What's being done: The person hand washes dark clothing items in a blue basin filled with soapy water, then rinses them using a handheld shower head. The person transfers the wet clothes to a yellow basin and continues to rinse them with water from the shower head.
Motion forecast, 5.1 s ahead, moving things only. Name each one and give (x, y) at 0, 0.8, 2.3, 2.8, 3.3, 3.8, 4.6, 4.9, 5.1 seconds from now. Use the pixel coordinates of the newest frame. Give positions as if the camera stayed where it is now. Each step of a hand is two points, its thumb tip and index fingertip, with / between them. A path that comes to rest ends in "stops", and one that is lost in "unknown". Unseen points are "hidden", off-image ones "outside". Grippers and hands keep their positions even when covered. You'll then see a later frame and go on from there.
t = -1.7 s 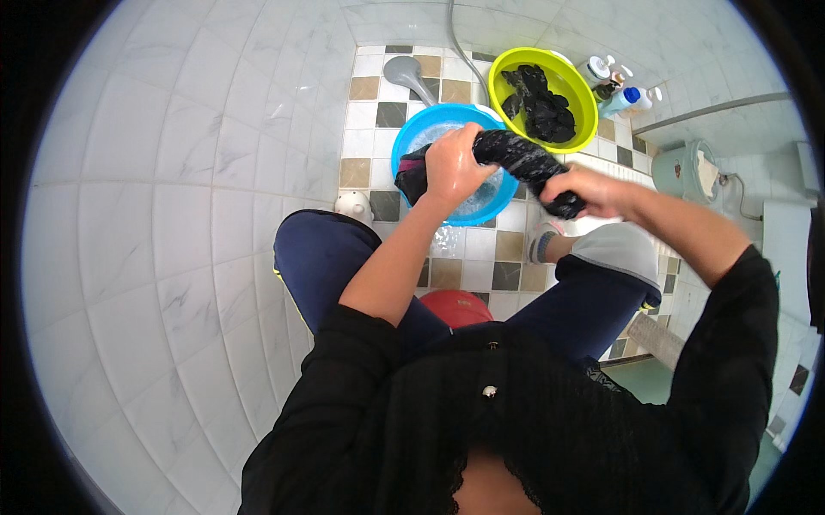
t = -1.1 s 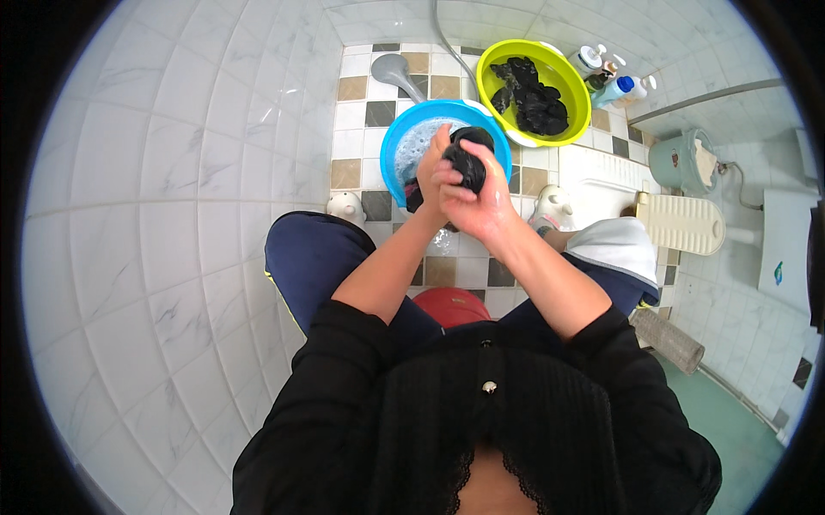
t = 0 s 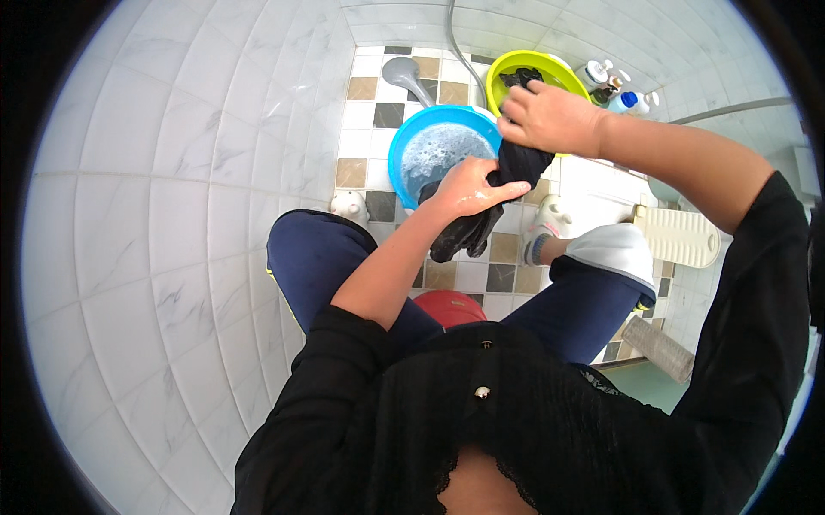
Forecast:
black garment with pink trim: (505, 174) (494, 148) (468, 145) (453, 154) (466, 141) (473, 152) (462, 142) stops
left hand: (522, 191)/(505, 176) (484, 162)/(466, 134) (499, 182)/(485, 161) (493, 131)/(485, 122) (480, 132)/(494, 145) (498, 163)/(501, 156) (438, 105)/(474, 115) (491, 140)/(500, 132) (517, 171)/(516, 154)
right hand: (532, 130)/(513, 120) (550, 202)/(551, 207) (442, 138)/(447, 139) (520, 213)/(507, 214) (524, 147)/(495, 146) (484, 157)/(477, 162) (521, 185)/(489, 170) (545, 146)/(519, 136) (527, 146)/(502, 146)

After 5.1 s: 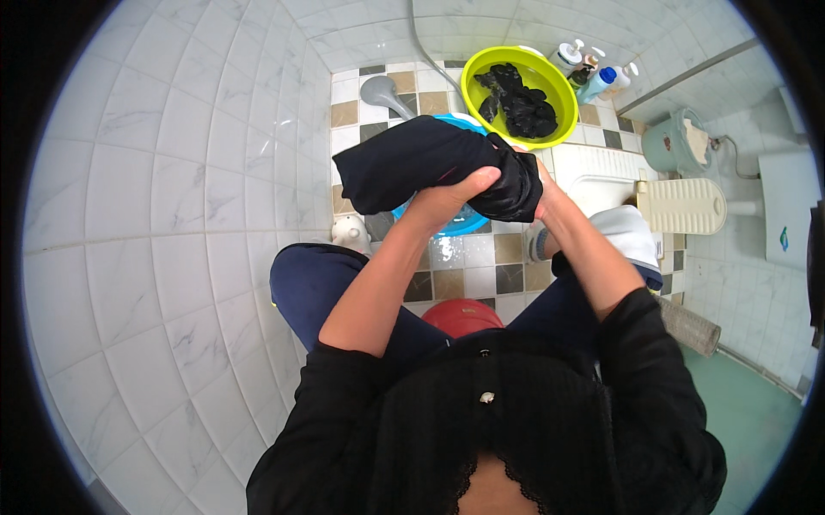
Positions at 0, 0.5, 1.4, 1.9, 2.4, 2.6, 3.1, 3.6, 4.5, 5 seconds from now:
black garment with pink trim: (441, 157) (443, 167) (428, 152) (441, 150) (449, 207) (452, 210) (429, 185) (428, 155) (461, 210) (482, 225)
left hand: (491, 172)/(490, 155) (497, 204)/(489, 173) (431, 131)/(459, 123) (470, 154)/(490, 139) (499, 246)/(508, 225) (493, 233)/(501, 205) (507, 216)/(516, 178) (441, 133)/(469, 133) (512, 249)/(520, 221) (504, 240)/(513, 206)
right hand: (504, 144)/(480, 149) (478, 178)/(476, 193) (510, 146)/(460, 171) (531, 149)/(498, 143) (475, 174)/(474, 185) (461, 183)/(465, 187) (482, 170)/(477, 182) (515, 156)/(467, 157) (489, 189)/(480, 203) (469, 206)/(472, 214)

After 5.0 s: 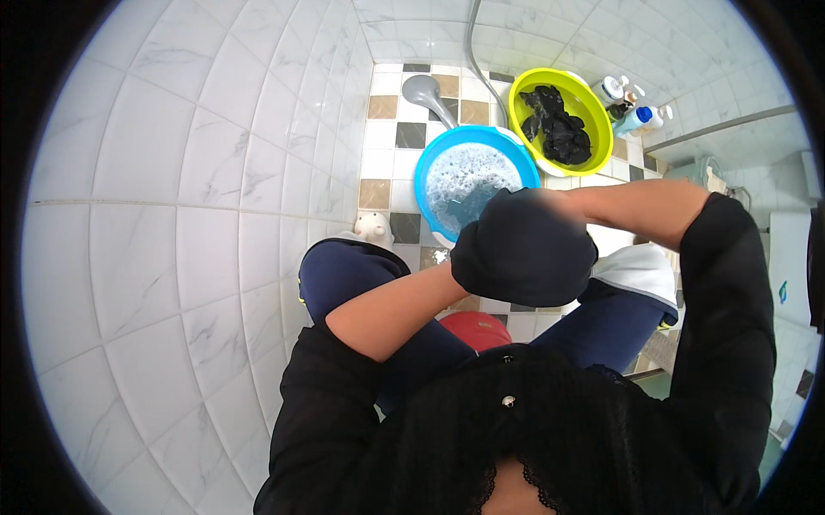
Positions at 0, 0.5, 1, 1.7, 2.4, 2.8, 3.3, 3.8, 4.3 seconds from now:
black garment with pink trim: (523, 247) (541, 249) (508, 220) (502, 191) (548, 251) (540, 249) (499, 219) (580, 155) (578, 121)
left hand: (545, 266)/(559, 234) (546, 297)/(564, 266) (554, 269)/(568, 236) (551, 230)/(558, 217) (539, 296)/(555, 267) (523, 287)/(537, 256) (527, 179)/(520, 189) (506, 144)/(519, 170) (497, 144)/(518, 167)
right hand: (511, 226)/(511, 234) (512, 225)/(516, 237) (510, 208)/(518, 224) (544, 206)/(522, 203) (516, 226)/(503, 239) (511, 211)/(496, 221) (567, 233)/(543, 218) (642, 157)/(621, 140) (606, 108)/(601, 109)

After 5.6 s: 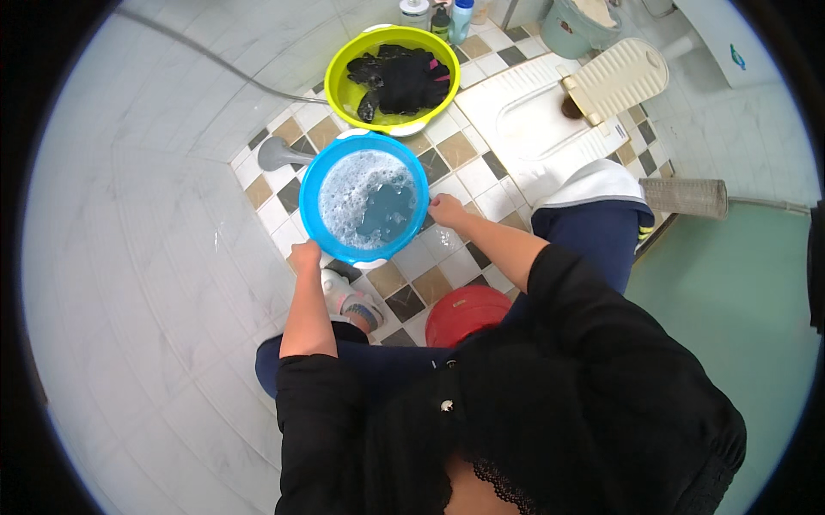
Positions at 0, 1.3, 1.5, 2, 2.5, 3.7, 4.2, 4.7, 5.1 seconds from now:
blue plastic basin: (365, 198) (414, 208) (425, 208) (452, 193) (460, 185) stops
toilet brush with metal handle: hidden hidden hidden hidden hidden (709, 189) (708, 189) (701, 189) (688, 205)
left hand: (311, 240)/(301, 245) (372, 259)/(378, 261) (383, 256)/(389, 258) (406, 216)/(399, 216) (482, 145)/(478, 144) (605, 155)/(603, 159) (674, 191)/(673, 194) (639, 181)/(636, 184) (628, 182)/(626, 186)
right hand: (426, 209)/(433, 208) (476, 203)/(480, 199) (486, 204)/(490, 200) (507, 217)/(509, 219) (489, 192)/(492, 187) (689, 245)/(689, 245) (713, 207)/(714, 200) (715, 204)/(716, 202) (699, 212)/(700, 209)

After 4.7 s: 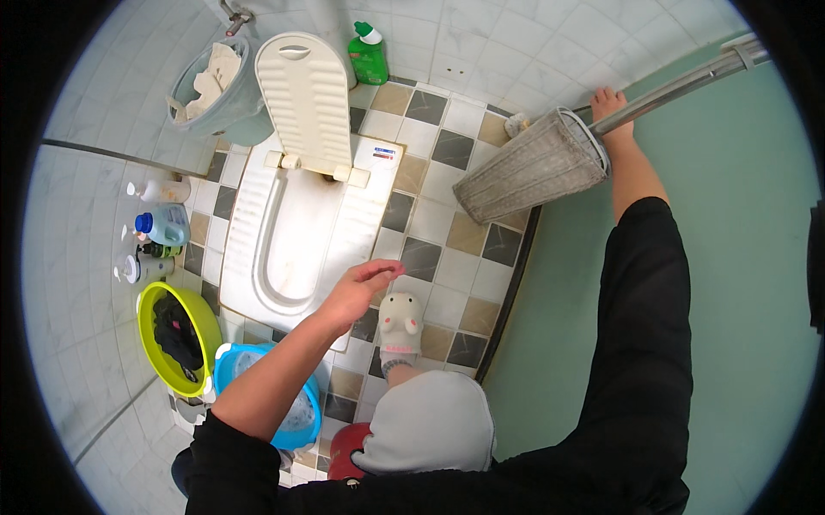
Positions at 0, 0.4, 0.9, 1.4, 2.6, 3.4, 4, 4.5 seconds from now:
blue plastic basin: (268, 395) (268, 395) (268, 395) (286, 368) (274, 373) (274, 371) (300, 373) (302, 369)
toilet brush with metal handle: (554, 116) (540, 176) (511, 270) (306, 282) (253, 243) (271, 270) (258, 213) (258, 236)
left hand: (391, 275)/(402, 267) (371, 300)/(383, 293) (265, 390)/(269, 382) (266, 410)/(274, 405) (269, 428)/(272, 421) (269, 427)/(275, 421) (290, 426)/(290, 423) (291, 422)/(294, 420)
right hand: (598, 111)/(598, 103) (580, 145)/(578, 137) (559, 257)/(562, 252) (345, 280)/(360, 273) (286, 260)/(295, 256) (310, 271)/(320, 267) (285, 236)/(296, 235) (290, 254)/(301, 252)

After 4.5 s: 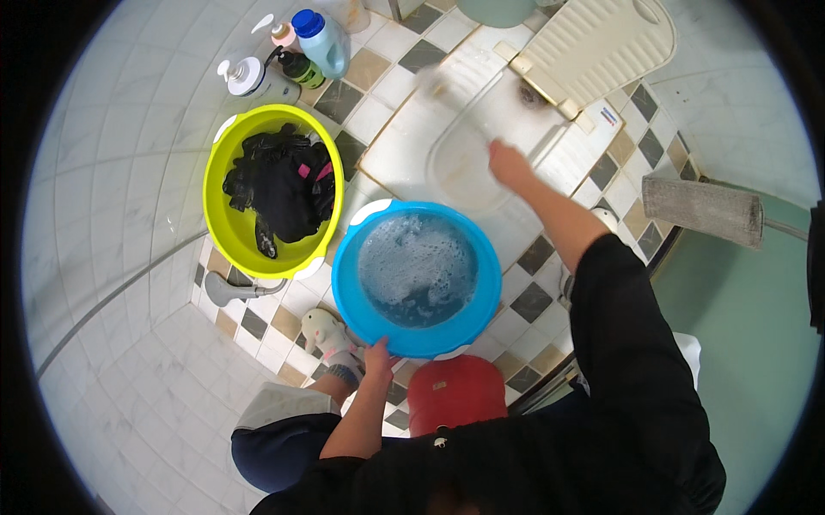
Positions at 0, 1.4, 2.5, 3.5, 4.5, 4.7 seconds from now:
blue plastic basin: (416, 278) (419, 280) (418, 281) (422, 269) (422, 262) (421, 262)
toilet brush with metal handle: (464, 115) (457, 118) (432, 183) (421, 182) (485, 158) (473, 194)
left hand: (386, 338)/(383, 335) (389, 337)/(386, 335) (390, 334)/(387, 333) (388, 320)/(389, 320) stops
right hand: (488, 152)/(494, 155) (482, 152)/(489, 159) (477, 187)/(489, 192) (471, 168)/(485, 167) (499, 200)/(503, 205) (505, 221)/(513, 226)

